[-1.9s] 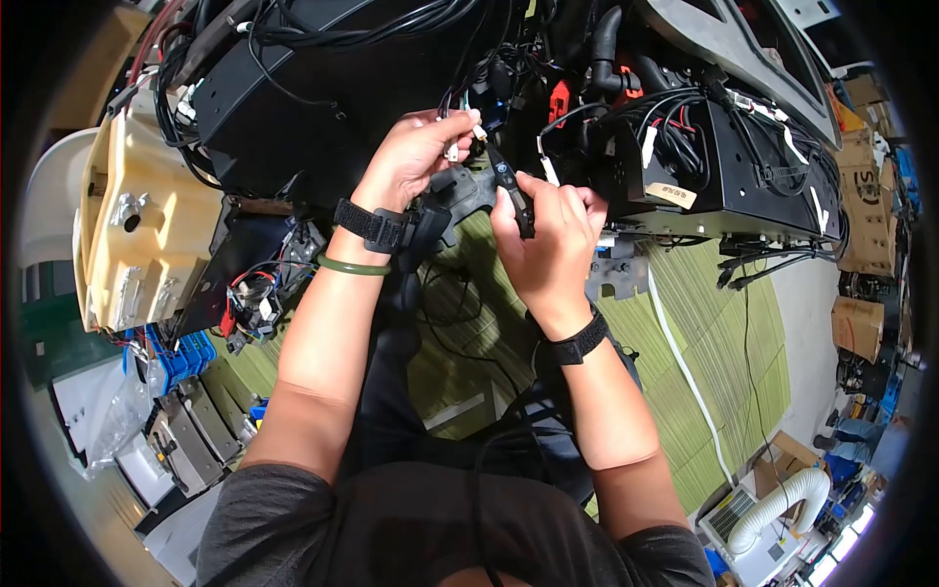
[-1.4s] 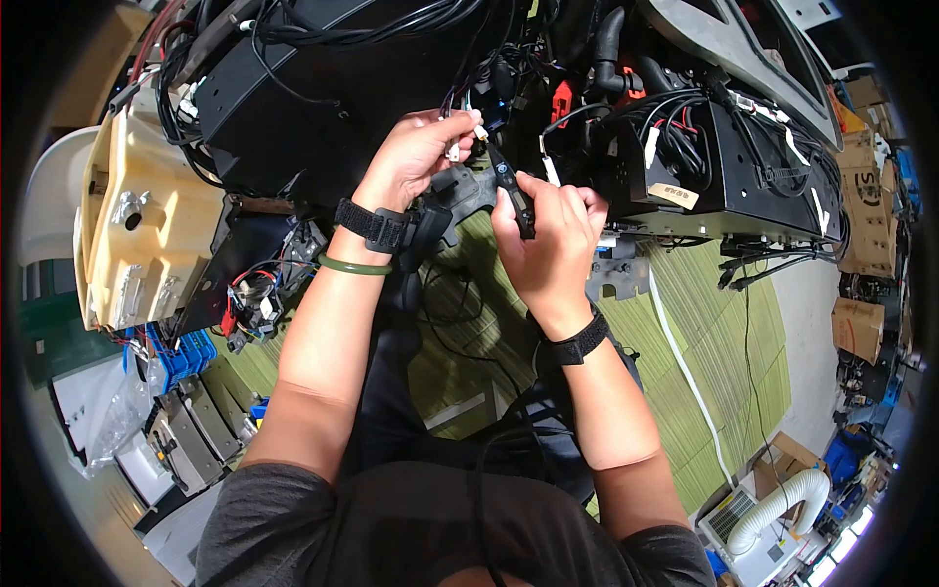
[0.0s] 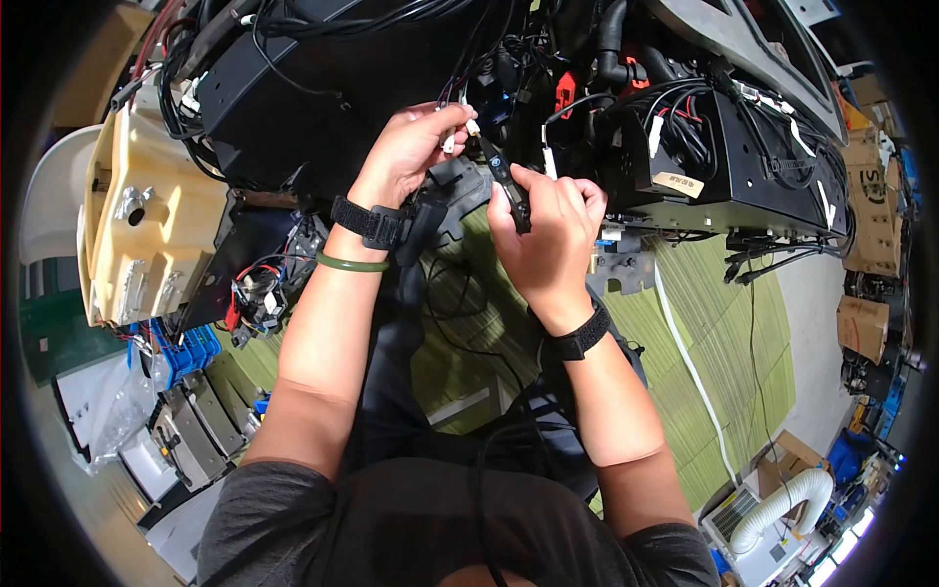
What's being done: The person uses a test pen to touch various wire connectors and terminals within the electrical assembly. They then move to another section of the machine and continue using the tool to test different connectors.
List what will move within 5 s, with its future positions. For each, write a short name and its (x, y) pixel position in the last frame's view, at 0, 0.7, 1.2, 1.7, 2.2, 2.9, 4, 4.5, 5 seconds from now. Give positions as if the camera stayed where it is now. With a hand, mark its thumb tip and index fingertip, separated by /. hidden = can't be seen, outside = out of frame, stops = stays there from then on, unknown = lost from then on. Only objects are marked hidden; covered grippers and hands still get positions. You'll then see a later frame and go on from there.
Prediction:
black test pen: (508, 183) (509, 187) (516, 187) (525, 188) (532, 188) (529, 196) (510, 189) (503, 183) (495, 182)
bunch of thin wires with white connectors: (459, 128) (441, 106) (448, 98) (449, 94) (469, 90) (464, 121) (450, 115) stops
left hand: (469, 108)/(473, 117) (450, 108)/(452, 111) (474, 96)/(465, 102) (463, 90)/(460, 92) (487, 89)/(477, 92) (472, 103)/(474, 117) (459, 99)/(458, 116) stops
right hand: (502, 193)/(519, 174) (504, 199)/(522, 180) (509, 199)/(528, 177) (520, 199)/(538, 179) (527, 199)/(546, 180) (522, 212)/(542, 189) (502, 204)/(520, 180) (494, 196)/(515, 174) (487, 194)/(505, 172)

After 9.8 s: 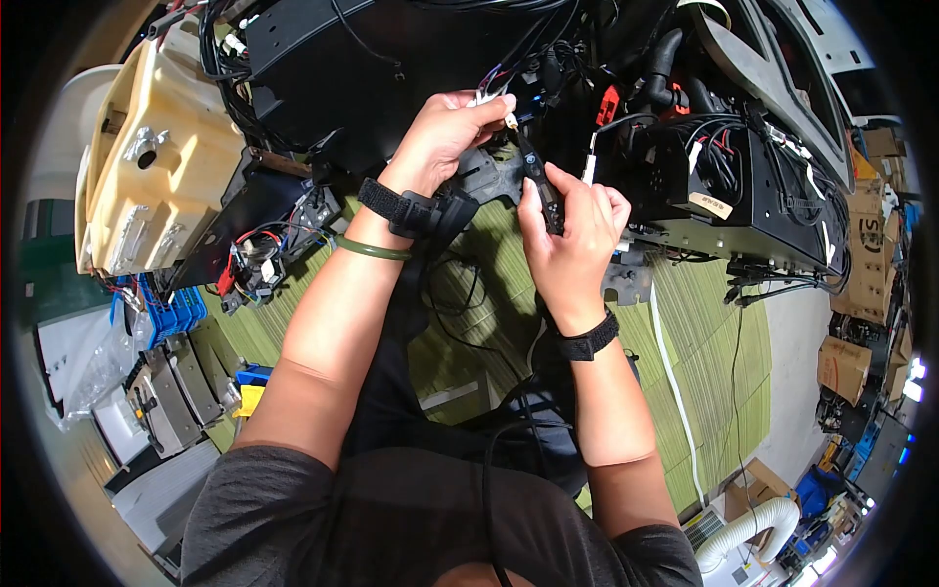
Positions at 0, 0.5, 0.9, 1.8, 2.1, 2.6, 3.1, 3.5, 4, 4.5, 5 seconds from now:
black test pen: (538, 178) (538, 179) (538, 177) (536, 181) (538, 184) (547, 188) (550, 194) (550, 190) (548, 183) stops
bunch of thin wires with white connectors: (496, 105) (496, 105) (496, 104) (487, 100) (479, 96) (492, 101) (503, 112) stops
right hand: (527, 190)/(551, 173) (526, 191)/(550, 171) (526, 190)/(550, 172) (524, 195)/(548, 174) (526, 196)/(549, 177) (535, 198)/(557, 181) (539, 206)/(562, 189) (538, 203)/(561, 186) (541, 194)/(561, 176) stops

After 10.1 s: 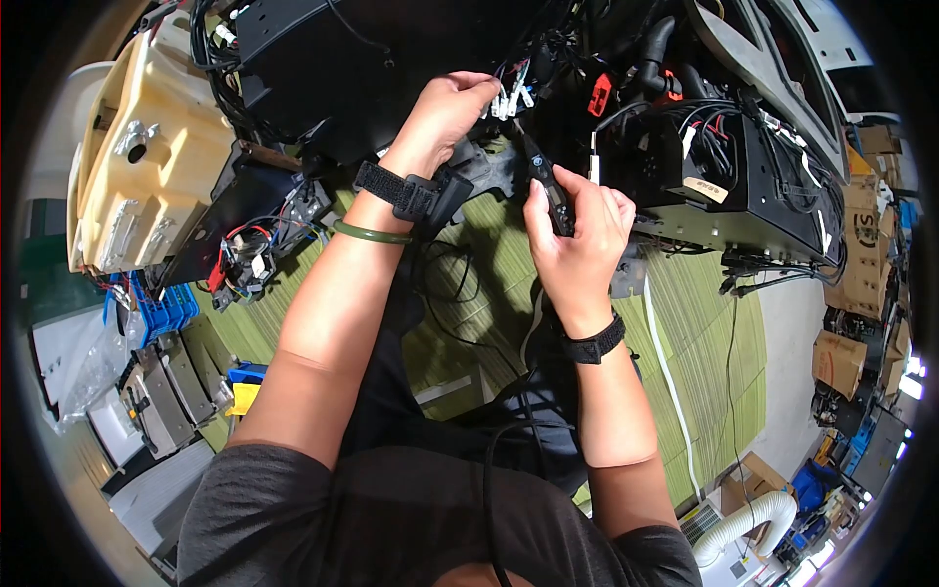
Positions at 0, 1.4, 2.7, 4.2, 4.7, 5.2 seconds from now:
black test pen: (547, 179) (635, 302) (646, 270) (650, 269) (646, 268) (647, 258)
black cable with white connector: (594, 169) (608, 183) (629, 174) (621, 172) (621, 175) (618, 168)
left hand: (499, 84)/(497, 86) (603, 165)/(607, 167) (619, 148)/(631, 167) stops
right hand: (539, 189)/(558, 175) (621, 298)/(652, 296) (626, 270)/(658, 270) (626, 265)/(662, 262) (622, 266)/(658, 263) (621, 259)/(655, 252)

